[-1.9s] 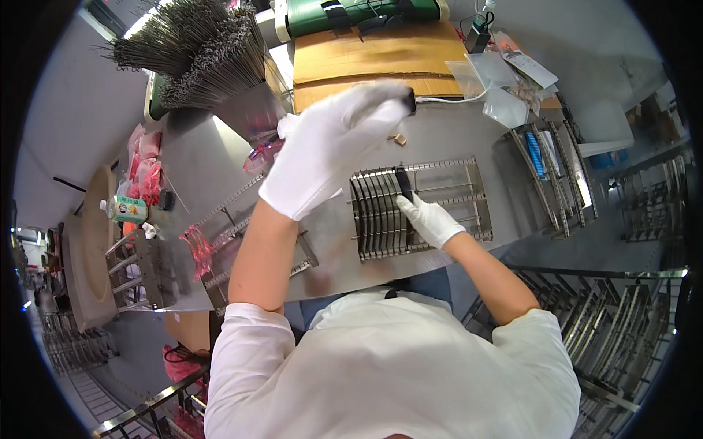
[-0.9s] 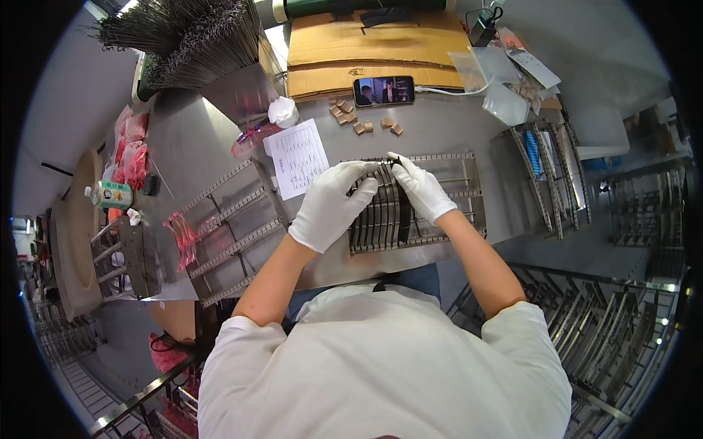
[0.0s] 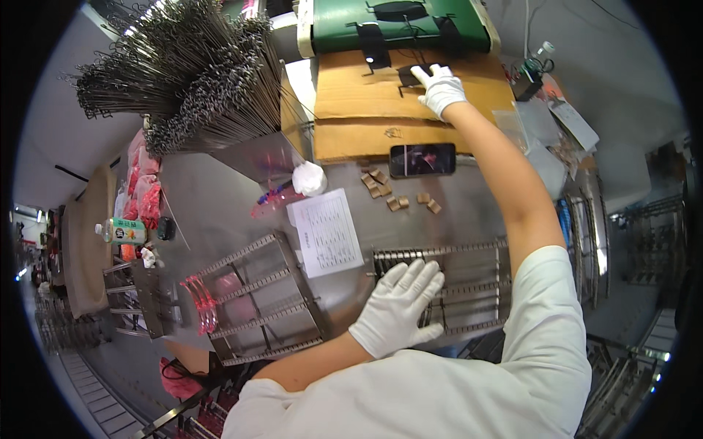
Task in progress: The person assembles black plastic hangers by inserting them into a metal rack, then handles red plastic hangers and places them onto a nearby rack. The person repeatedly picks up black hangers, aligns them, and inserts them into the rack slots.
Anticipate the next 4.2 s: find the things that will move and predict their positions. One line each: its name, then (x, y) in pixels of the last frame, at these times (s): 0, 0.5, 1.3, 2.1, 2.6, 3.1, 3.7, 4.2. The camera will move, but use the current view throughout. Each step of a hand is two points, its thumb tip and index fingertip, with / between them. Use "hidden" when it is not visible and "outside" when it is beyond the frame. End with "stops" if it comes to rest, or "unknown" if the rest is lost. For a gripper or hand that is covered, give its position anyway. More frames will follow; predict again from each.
curved black plastic piece: (418, 75) (426, 81) (450, 425) (439, 290) (438, 306) stops
curved black plastic piece: (450, 35) (474, 54) (567, 277) (345, 311) (352, 340) (435, 304) (449, 282) (445, 305)
curved black plastic piece: (398, 11) (410, 20) (526, 251) (160, 385) (178, 406) (260, 371) (249, 334) (301, 338)
curved black plastic piece: (373, 46) (377, 50) hidden (234, 427) outside (223, 422) (200, 408) (218, 409)
black plastic ring-and-cross runner: (413, 42) (425, 44) (475, 300) (286, 351) (293, 363) (328, 377) (290, 362) (315, 358)
left hand: (441, 325)/(438, 274) (441, 321)/(437, 272) (465, 338)/(515, 301) (276, 370)/(253, 290) (309, 392)/(266, 286) (279, 380)/(334, 323) (254, 384)/(285, 297) (281, 376)/(329, 297)
right hand: (423, 99)/(417, 69) (434, 98)/(431, 70) (431, 314)/(429, 270) (430, 279)/(437, 251) (434, 284)/(460, 237) (422, 328)/(413, 288) (443, 276)/(433, 277) (430, 289)/(460, 240)

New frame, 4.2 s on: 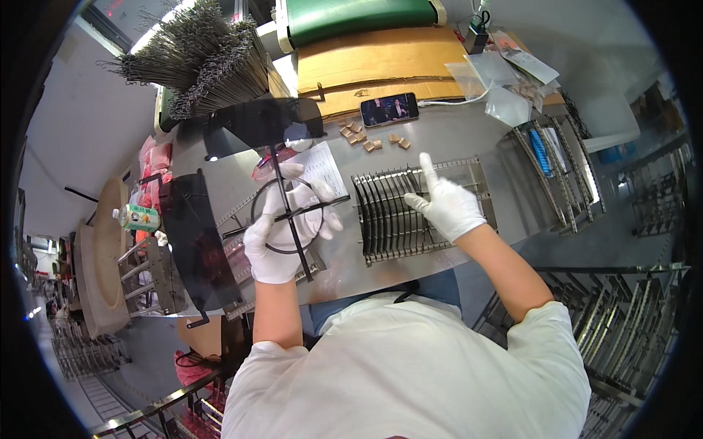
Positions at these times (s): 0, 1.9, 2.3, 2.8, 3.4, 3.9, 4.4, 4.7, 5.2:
curved black plastic piece: (264, 124) (429, 200) stops
curved black plastic piece: (196, 241) (218, 190) (266, 183) (360, 222) (438, 201) (429, 202) stops
black plastic ring-and-cross runner: (288, 215) (292, 252) (326, 252) (347, 293) hidden hidden hidden hidden hidden
left hand: (256, 220)/(300, 165) (237, 223)/(320, 238) (283, 205)/(358, 225) (380, 261)/(373, 276) (457, 58)/outside (331, 189)/(333, 179) (341, 224)/(334, 207) (363, 218)/(354, 202) (359, 207)/(353, 191)
right hand: (406, 202)/(427, 158) (424, 198)/(417, 209) (412, 204)/(431, 172) (391, 247)/(365, 188) (433, 190)/(425, 205) (425, 178)/(441, 137) (443, 158)/(452, 138) (442, 155)/(453, 164) (446, 149)/(455, 159)

